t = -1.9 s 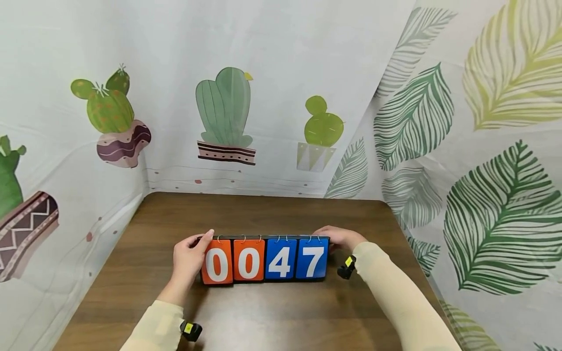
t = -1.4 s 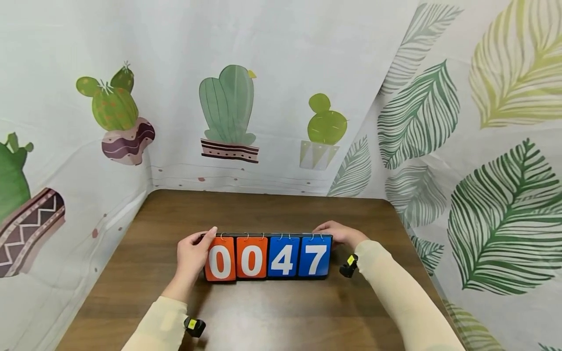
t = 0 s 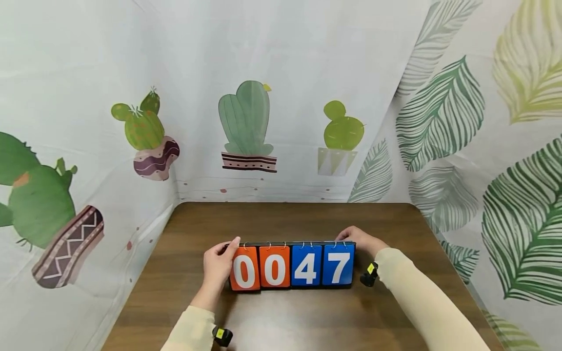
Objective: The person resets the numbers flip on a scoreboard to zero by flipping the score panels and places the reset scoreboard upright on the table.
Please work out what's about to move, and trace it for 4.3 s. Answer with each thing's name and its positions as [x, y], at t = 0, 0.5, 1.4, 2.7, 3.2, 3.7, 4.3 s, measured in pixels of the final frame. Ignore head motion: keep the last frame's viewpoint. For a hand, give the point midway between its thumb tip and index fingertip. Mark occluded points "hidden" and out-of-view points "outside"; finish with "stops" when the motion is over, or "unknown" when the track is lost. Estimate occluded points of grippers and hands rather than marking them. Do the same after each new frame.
blue number card (6 front, 7 back): hidden hidden [335, 235] [334, 221] [336, 215] [340, 221] [343, 247]
right hand: [329, 243] [331, 236] [334, 228] [337, 222] [338, 215] [340, 217] [345, 247]

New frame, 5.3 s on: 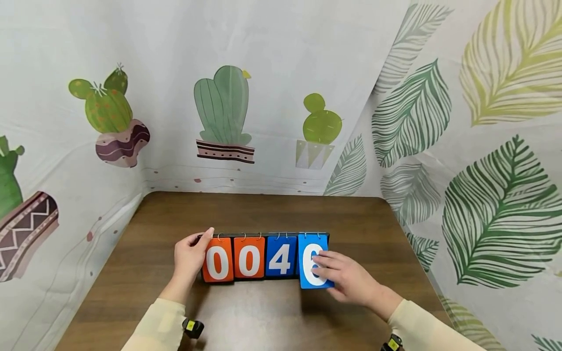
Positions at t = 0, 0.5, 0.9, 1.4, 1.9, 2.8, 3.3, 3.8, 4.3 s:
right hand: [311, 278] [312, 282] [309, 279] [315, 247] [324, 213] [301, 232] stops

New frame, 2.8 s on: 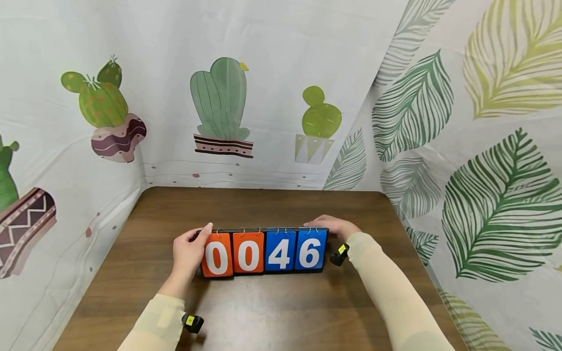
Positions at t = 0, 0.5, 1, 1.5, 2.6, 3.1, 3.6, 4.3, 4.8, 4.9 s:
blue number card (5 front, 6 back): hidden hidden hidden hidden [308, 225] [311, 224] [312, 222] [314, 213] [315, 206] [316, 206]
right hand: [301, 226] [299, 228] [301, 228] [301, 229] [305, 224] [304, 217] [307, 217] [307, 200] [314, 186] [315, 186]

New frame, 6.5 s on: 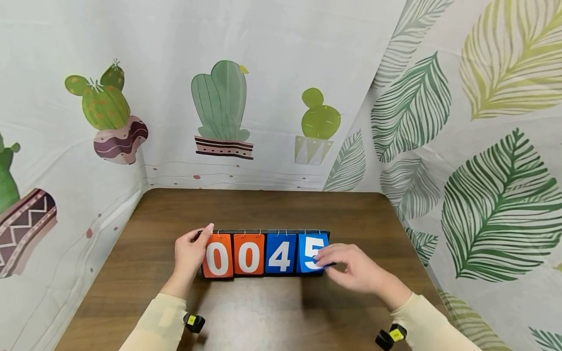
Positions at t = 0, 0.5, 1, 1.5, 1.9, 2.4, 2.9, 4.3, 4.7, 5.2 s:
blue number card (4 front, 5 back): hidden hidden hidden hidden hidden hidden hidden [304, 228] [310, 224] [313, 217]
right hand: [316, 267] [307, 283] [304, 276] [318, 212] [312, 212] [302, 229] [303, 231] [302, 226] [307, 222] [308, 210]

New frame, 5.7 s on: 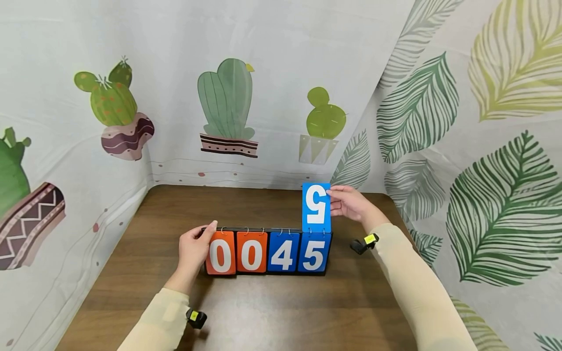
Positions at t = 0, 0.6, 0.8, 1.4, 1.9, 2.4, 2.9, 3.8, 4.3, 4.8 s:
blue number card (4 front, 5 back): [316, 206] [323, 227] [322, 237] [316, 256] stops
right hand: [319, 193] [323, 225] [322, 239] [312, 275] [307, 278] [308, 276] [318, 232] [304, 228] stops

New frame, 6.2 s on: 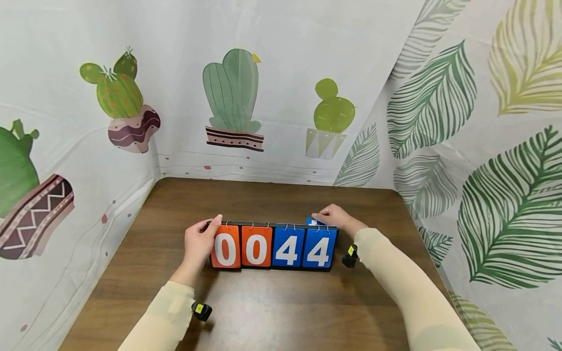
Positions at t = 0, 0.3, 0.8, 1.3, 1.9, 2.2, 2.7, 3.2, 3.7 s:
blue number card (3 front, 4 back): [316, 221] [322, 216] [320, 208] [322, 201] [330, 225] [322, 245] [321, 252] stops
right hand: [310, 221] [315, 214] [321, 195] [322, 188] [330, 224] [325, 251] [317, 268] [309, 271] [313, 260]

